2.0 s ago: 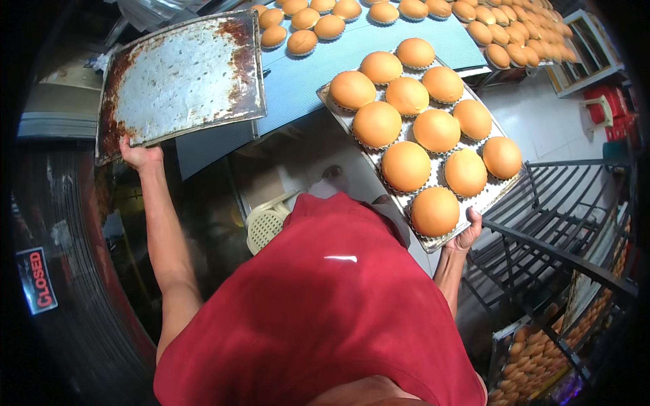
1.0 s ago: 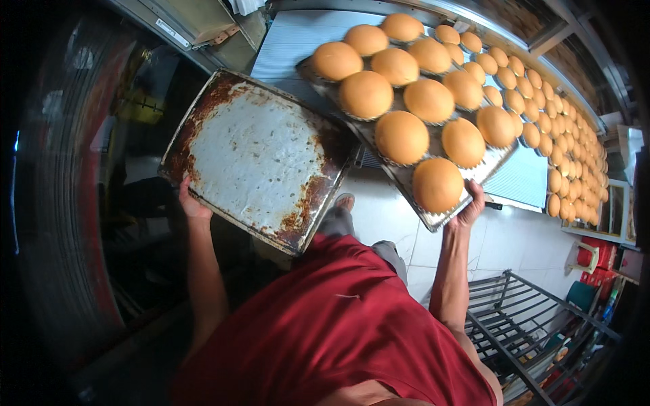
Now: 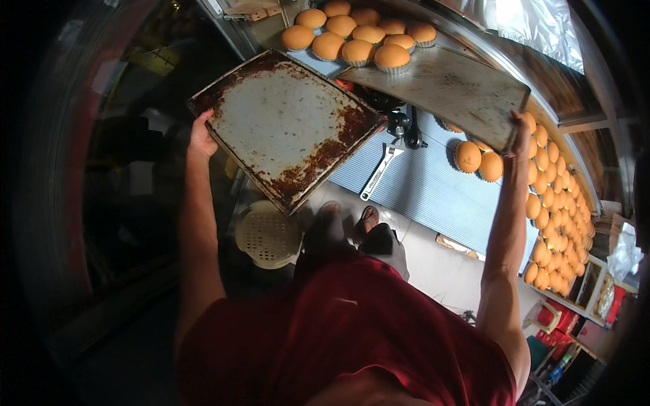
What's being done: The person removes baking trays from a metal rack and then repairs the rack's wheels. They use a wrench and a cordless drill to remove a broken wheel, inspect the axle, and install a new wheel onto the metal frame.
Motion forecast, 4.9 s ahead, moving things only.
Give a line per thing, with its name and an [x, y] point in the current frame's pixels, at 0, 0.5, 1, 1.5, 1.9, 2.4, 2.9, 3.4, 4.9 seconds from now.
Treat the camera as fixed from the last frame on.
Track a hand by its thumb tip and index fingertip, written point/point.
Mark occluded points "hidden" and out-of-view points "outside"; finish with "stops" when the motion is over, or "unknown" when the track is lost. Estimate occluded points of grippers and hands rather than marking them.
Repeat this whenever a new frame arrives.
rusty-edged baking tray: [284, 126] [274, 141] [360, 149] [517, 274] [526, 291] [512, 301] [481, 305] hidden hidden
silver baking tray: [447, 89] [497, 127] [493, 218] [528, 284] [527, 293] [513, 303] [484, 307] [581, 279] hidden
stained baking tray: hidden hidden hidden [481, 393] [481, 393] outside [445, 378] [540, 322] [564, 333]
left hand: [212, 111]/[223, 109] [197, 131]/[210, 126] [278, 111]/[304, 104] [527, 245]/[525, 239] [541, 267]/[537, 269] [529, 279]/[525, 279] [496, 293]/[492, 296] [568, 268]/[562, 277] [568, 327]/[568, 327]
right hand: [512, 113]/[503, 108] [592, 178]/[585, 171] [519, 317]/[520, 298] [503, 323]/[505, 314] [458, 387]/[459, 377] outside outside/[390, 402] [495, 355]/[495, 351] [546, 346]/[547, 342]

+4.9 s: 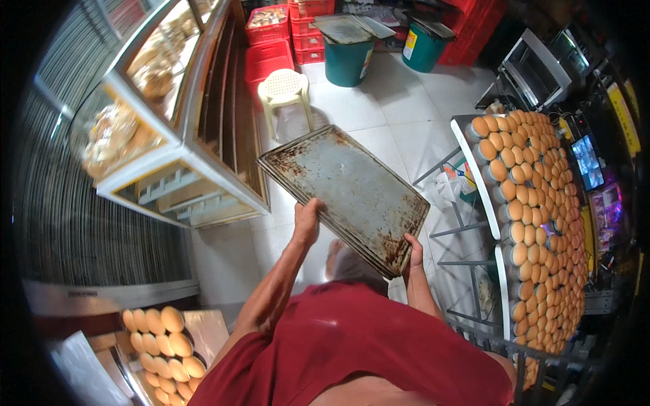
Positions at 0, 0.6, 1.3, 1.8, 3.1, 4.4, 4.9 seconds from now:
stained baking tray: [347, 198] [354, 38] [367, 15] hidden hidden hidden hidden
metal tray rack: [528, 365] [528, 365] [528, 365] [528, 365] [441, 353] [456, 335] [468, 342]
left hand: [321, 201]/[321, 200] [326, 38]/[329, 44] [341, 103]/[338, 115] [430, 133]/[430, 143] [555, 329]/[536, 340] [558, 235]/[555, 255] unknown
right hand: [407, 233]/[393, 227] [385, 54]/[380, 57] [380, 29]/[382, 35] [298, 89]/[299, 93] [425, 403]/[425, 397] [444, 352]/[435, 372] unknown

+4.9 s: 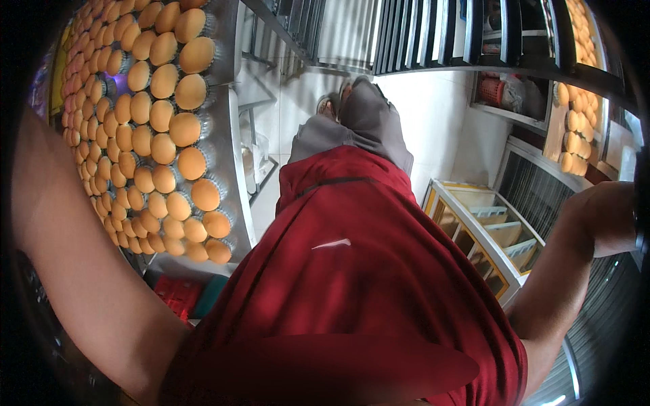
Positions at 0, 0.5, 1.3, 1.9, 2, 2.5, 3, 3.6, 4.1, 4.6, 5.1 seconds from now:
metal tray rack: hidden hidden hidden hidden outside outside outside [395, 214] [377, 170] [421, 115] [462, 60]

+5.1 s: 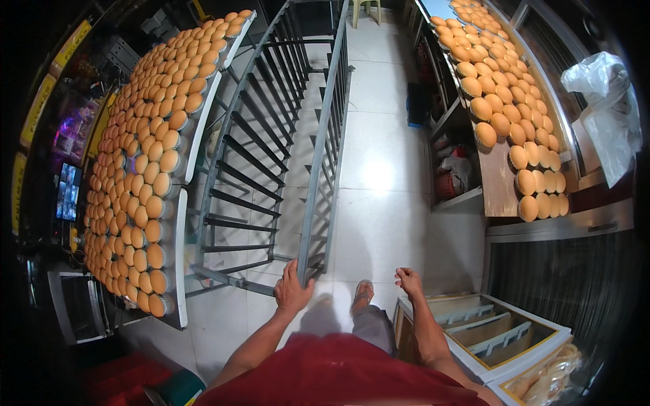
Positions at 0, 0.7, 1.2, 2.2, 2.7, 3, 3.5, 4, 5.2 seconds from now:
metal tray rack: [284, 152] outside stops
left hand: [312, 282]/[294, 259] [319, 130]/[298, 115] [358, 3]/outside outside outside outside outside outside outside
right hand: [397, 269]/[397, 270] outside outside outside outside outside outside outside outside

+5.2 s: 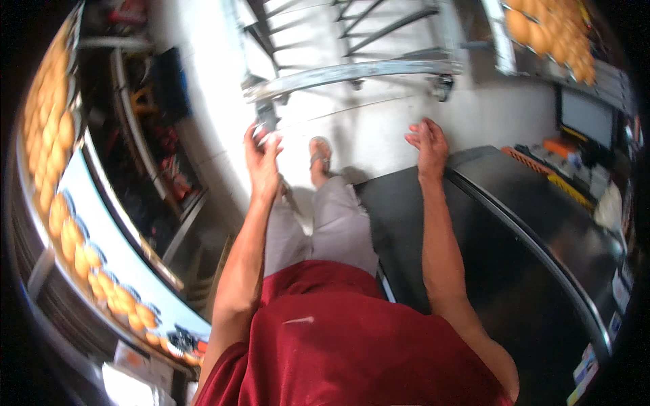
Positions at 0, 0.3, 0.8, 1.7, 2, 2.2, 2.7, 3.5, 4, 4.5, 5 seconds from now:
metal tray rack: [345, 41] [345, 41] [345, 41] [345, 41] [345, 41] [340, 82] [312, 75] [318, 80] [319, 77] [317, 70] [316, 67]
left hand: [274, 137]/[256, 125] [319, 175]/[310, 171] [398, 128]/[389, 122] [306, 165]/[299, 162] [263, 181]/[257, 176] [239, 191]/[236, 185] [263, 138]/[262, 138] [284, 114]/[283, 112] [285, 108]/[282, 107] stops
right hand: [423, 125]/[421, 119] [462, 85]/[449, 84] [474, 87]/[459, 87] [414, 146]/[416, 146] [369, 145]/[381, 133] [313, 94]/[330, 67] [322, 103]/[332, 90] [343, 135]/[351, 126] [346, 129]/[353, 122] [349, 127]/[355, 121] [350, 125]/[356, 121]

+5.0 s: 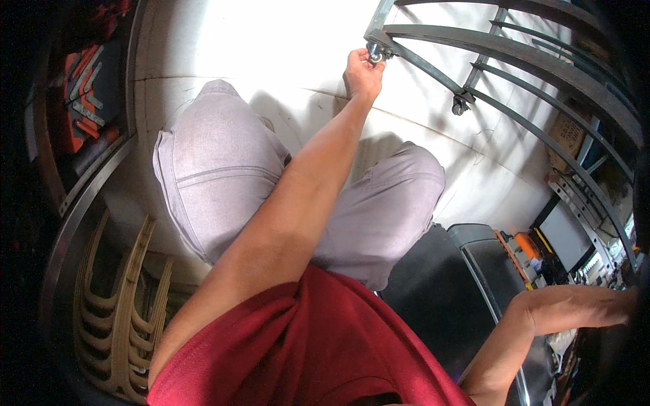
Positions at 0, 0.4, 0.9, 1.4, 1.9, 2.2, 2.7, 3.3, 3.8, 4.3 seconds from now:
metal tray rack: [518, 66] [520, 69] [546, 117] [560, 123] [549, 85] [556, 85] [526, 43] hidden hidden hidden
left hand: [385, 65]/[368, 54] [384, 67]/[370, 55] [414, 62]/[393, 48] unknown
right hand: [590, 305]/[592, 296] [585, 304]/[586, 296] [575, 306]/[575, 301] [597, 227]/[598, 222] [485, 112]/[489, 116] [484, 112]/[487, 117] [486, 103]/[486, 108] [615, 253]/[628, 255] unknown

